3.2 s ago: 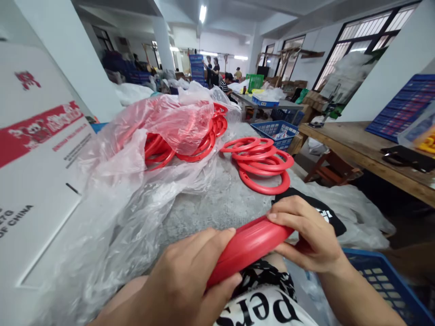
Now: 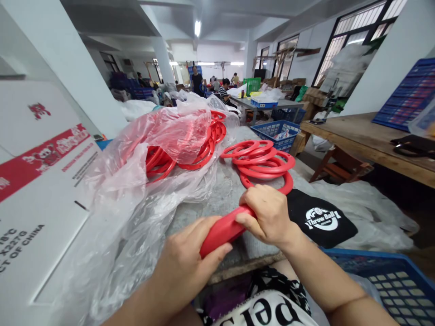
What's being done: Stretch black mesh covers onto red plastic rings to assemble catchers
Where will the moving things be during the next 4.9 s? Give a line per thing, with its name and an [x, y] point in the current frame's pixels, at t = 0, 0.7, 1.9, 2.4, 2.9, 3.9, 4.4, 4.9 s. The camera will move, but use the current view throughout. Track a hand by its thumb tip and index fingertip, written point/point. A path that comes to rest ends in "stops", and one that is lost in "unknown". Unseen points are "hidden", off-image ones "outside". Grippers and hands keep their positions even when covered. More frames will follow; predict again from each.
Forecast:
red ring catcher with black mesh: [228, 230] [239, 225] [240, 223] [242, 222] [231, 236] [230, 216] [226, 227] [239, 215]
left hand: [227, 242]/[227, 222] [222, 234]/[223, 216] [233, 244]/[228, 218] [224, 243]/[221, 225] [226, 243]/[225, 224] [217, 231]/[214, 214] [225, 237]/[223, 215] [217, 228]/[213, 215]
right hand: [239, 214]/[243, 210] [286, 183]/[269, 195] [279, 188]/[264, 195] [299, 177]/[277, 185] [238, 219]/[243, 209] [271, 171]/[258, 176] [243, 187]/[244, 199] [292, 168]/[275, 181]

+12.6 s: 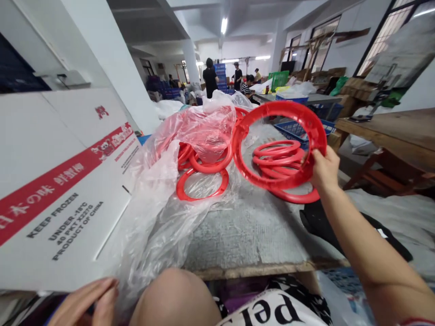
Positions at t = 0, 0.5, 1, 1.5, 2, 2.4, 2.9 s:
red plastic ring: [279, 145] [250, 227] [252, 232] [255, 230] [248, 224] stops
right hand: [311, 149]/[309, 150] [284, 215]/[279, 212] [293, 224]/[288, 223] [292, 229]/[290, 233] [294, 231]/[289, 221] [327, 230]/[329, 222] [340, 218]/[338, 220]

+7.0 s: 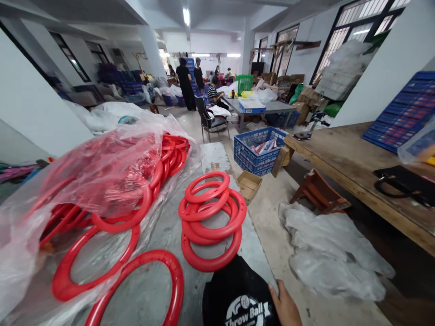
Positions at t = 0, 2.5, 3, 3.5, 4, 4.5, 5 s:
black handbag: [406, 186] hidden hidden [317, 237] outside outside hidden

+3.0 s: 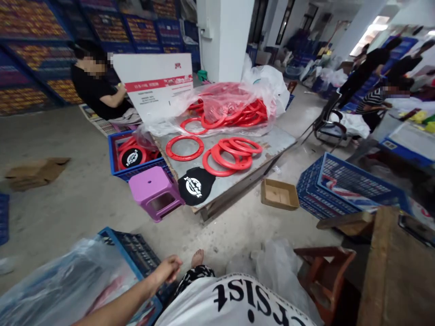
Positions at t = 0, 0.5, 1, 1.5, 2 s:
black handbag: hidden [247, 221] [183, 186] [137, 186] [107, 188]
left hand: [192, 255]/[187, 262] [166, 211]/[173, 198] [112, 171]/[123, 177] [23, 147]/[24, 165] outside

